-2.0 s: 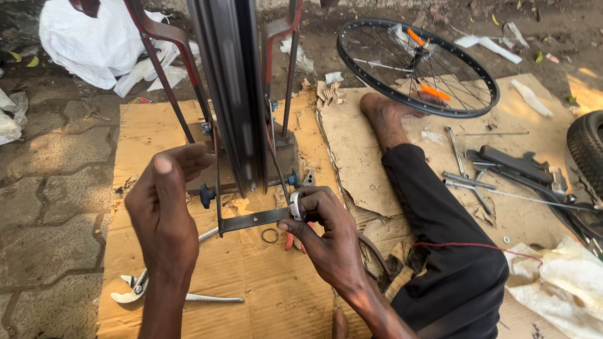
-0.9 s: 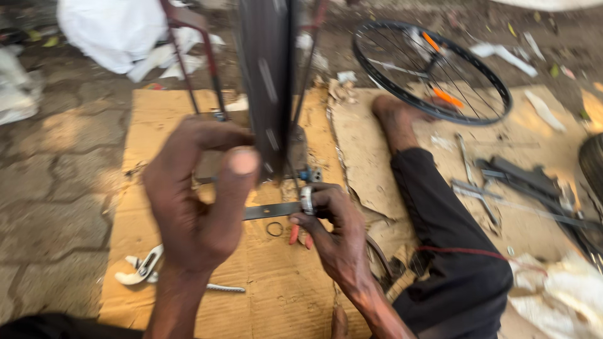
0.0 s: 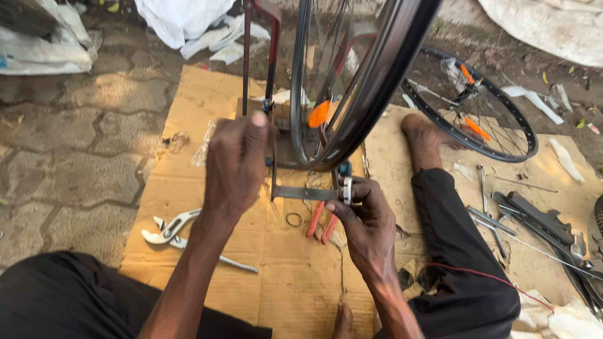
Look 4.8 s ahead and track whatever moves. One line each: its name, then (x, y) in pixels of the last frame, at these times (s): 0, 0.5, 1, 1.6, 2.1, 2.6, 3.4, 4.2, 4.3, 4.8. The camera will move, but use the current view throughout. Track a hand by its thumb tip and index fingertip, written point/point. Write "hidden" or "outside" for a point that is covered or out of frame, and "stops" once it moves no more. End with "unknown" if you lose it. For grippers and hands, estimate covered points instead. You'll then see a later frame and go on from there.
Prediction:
black spoked bicycle wheel: (360, 75) (357, 75) (367, 65) (363, 55) (303, 12) (295, 24) (368, 56) (272, 40) (270, 39) (328, 12)
round silver spoke wrench: (347, 190) (346, 191) (347, 192) (347, 192) (361, 168) (365, 176) (372, 166) (382, 179) (383, 166) (395, 173)
left hand: (256, 126)/(266, 149) (264, 154)/(265, 160) (264, 154)/(263, 158) (282, 114)/(288, 110) (491, 11)/outside outside (312, 75)/(322, 54) (437, 59)/outside (448, 48)/outside (395, 63)/(427, 41)
right hand: (330, 204)/(341, 199) (328, 206)/(340, 201) (329, 207)/(339, 199) (331, 208)/(338, 195) (359, 171)/(353, 180) (350, 178)/(347, 177) (363, 171)/(366, 168) (384, 152)/(381, 159) (369, 168)/(373, 153) (405, 158)/(394, 146)

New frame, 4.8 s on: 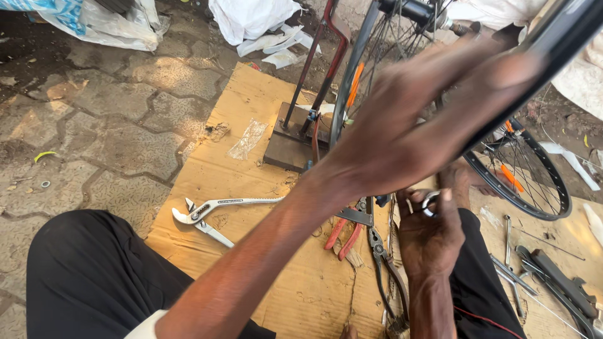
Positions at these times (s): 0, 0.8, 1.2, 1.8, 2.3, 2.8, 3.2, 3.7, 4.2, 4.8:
black spoked bicycle wheel: (424, 42) (445, 80) (441, 43) (445, 82) (434, 92) (450, 118) (472, 83) (397, 84) (384, 84) (395, 89)
round silver spoke wrench: (431, 202) (413, 210) (387, 225) (381, 226) (380, 224) (380, 220) (388, 216) (394, 179) (395, 175) (389, 170)
left hand: (487, 100)/(510, 84) (378, 74)/(385, 87) (450, 116)/(475, 88) (369, 108)/(355, 135) (371, 98)/(362, 117) (443, 116)/(426, 90) (444, 125)/(431, 101) (331, 195)/(333, 172) (331, 191)/(336, 179) (333, 188)/(338, 178)
right hand: (444, 190)/(434, 176) (405, 204)/(407, 214) (368, 228)/(380, 234) (364, 229)/(377, 232) (362, 226)/(374, 229) (362, 223)/(375, 224) (370, 215)/(379, 223) (382, 192)/(406, 175) (380, 193)/(413, 161) (373, 186)/(402, 154)

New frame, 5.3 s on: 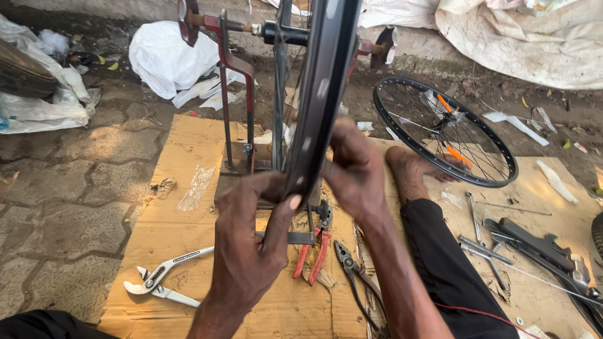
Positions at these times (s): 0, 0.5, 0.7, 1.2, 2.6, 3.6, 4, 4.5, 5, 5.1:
black spoked bicycle wheel: (313, 94) (325, 85) (327, 83) (326, 75) (323, 102) (317, 104) (320, 94) (324, 83) stops
round silver spoke wrench: hidden hidden hidden (320, 47) (324, 41) hidden hidden (312, 62) (314, 78) (314, 81)
left hand: (290, 198)/(286, 186) (301, 189)/(287, 153) (302, 191)/(284, 167) (301, 194)/(303, 188) (302, 186)/(302, 185) (296, 179)/(287, 140) (288, 193)/(287, 131) (286, 196)/(289, 133) (288, 174)/(261, 126) (299, 192)/(287, 147)
right hand: (302, 157)/(305, 138) (348, 42)/(325, 24) (295, 99)/(329, 52) (321, 86)/(356, 85) (313, 72)/(347, 71) (357, 24)/(325, 34) (302, 48)/(341, 57) (288, 68)/(322, 83) (332, 104)/(342, 74) (326, 109)/(331, 85)

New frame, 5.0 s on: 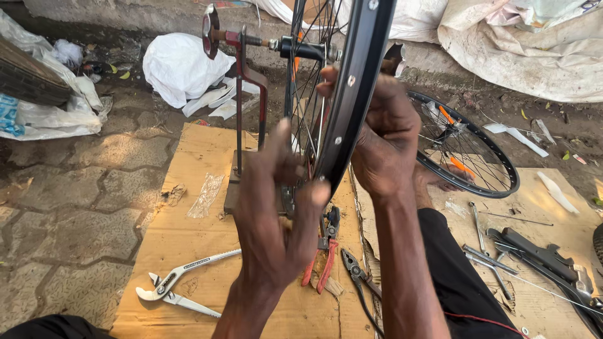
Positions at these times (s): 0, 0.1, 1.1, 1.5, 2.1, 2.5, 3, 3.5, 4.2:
round silver spoke wrench: (330, 95) (330, 98) (336, 65) (336, 65) hidden hidden hidden (329, 93) hidden
left hand: (306, 186)/(280, 140) (313, 203)/(301, 159) (325, 178)/(324, 171) (324, 177)/(320, 169) (325, 183)/(306, 145) (319, 184)/(310, 138) (320, 179)/(307, 127) (319, 185)/(307, 135) (322, 183)/(308, 133)
right hand: (347, 119)/(357, 92) (341, 123)/(346, 101) (311, 67)/(373, 92) (344, 111)/(374, 100) (352, 99)/(357, 67) (363, 84)/(348, 76) (330, 72)/(355, 62) (321, 110)/(352, 70) (333, 104)/(345, 65)

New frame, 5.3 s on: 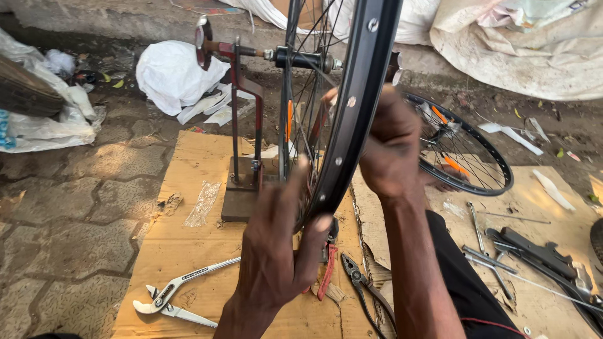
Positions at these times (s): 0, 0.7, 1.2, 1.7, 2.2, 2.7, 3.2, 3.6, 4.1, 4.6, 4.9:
black spoked bicycle wheel: (339, 108) (341, 92) (340, 88) (336, 92) (328, 120) (330, 118) (329, 113) (335, 98) (347, 92) (341, 102) (341, 99)
round silver spoke wrench: hidden (328, 43) (340, 45) (324, 68) (314, 75) hidden hidden hidden hidden (334, 74) hidden
left hand: (315, 210)/(299, 160) (334, 157)/(303, 101) (335, 163)/(307, 107) (325, 161)/(313, 123) (297, 74)/(334, 66) (308, 46)/(353, 59) (311, 45)/(352, 68) (324, 29)/(341, 86) (322, 63)/(353, 77) (304, 176)/(290, 175) (308, 170)/(292, 174)
right hand: (340, 119)/(344, 106) (325, 71)/(354, 50) (357, 84)/(375, 60) (326, 79)/(369, 78) (329, 87)/(356, 95) (350, 170)/(344, 167) (575, 170)/(598, 172) (390, 126)/(390, 109) (333, 107)/(329, 55) (332, 85)/(345, 65) (380, 36)/(393, 23)

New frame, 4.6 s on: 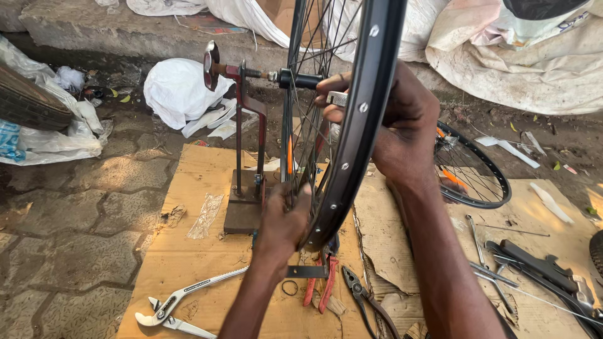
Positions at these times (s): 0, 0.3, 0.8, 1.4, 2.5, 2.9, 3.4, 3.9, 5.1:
black spoked bicycle wheel: (344, 122) (344, 120) (342, 126) (349, 134) (348, 120) (349, 115) (350, 116) (347, 119) (342, 117)
round silver spoke wrench: (337, 98) hidden hidden hidden (349, 74) hidden hidden hidden (337, 89)
left hand: (308, 192)/(295, 190) (312, 185)/(297, 189) (321, 174)/(326, 184) (326, 167)/(327, 184) (322, 168)/(333, 174) (303, 153)/(314, 174) (328, 176)/(304, 178) (326, 170)/(322, 180) (332, 185)/(295, 165)
right hand: (336, 108)/(348, 90) (380, 65)/(392, 54) (373, 46)/(339, 43) (357, 85)/(393, 64) (333, 93)/(378, 74) (386, 60)/(391, 53) (374, 73)/(349, 71) (331, 59)/(383, 88) (351, 110)/(337, 86)

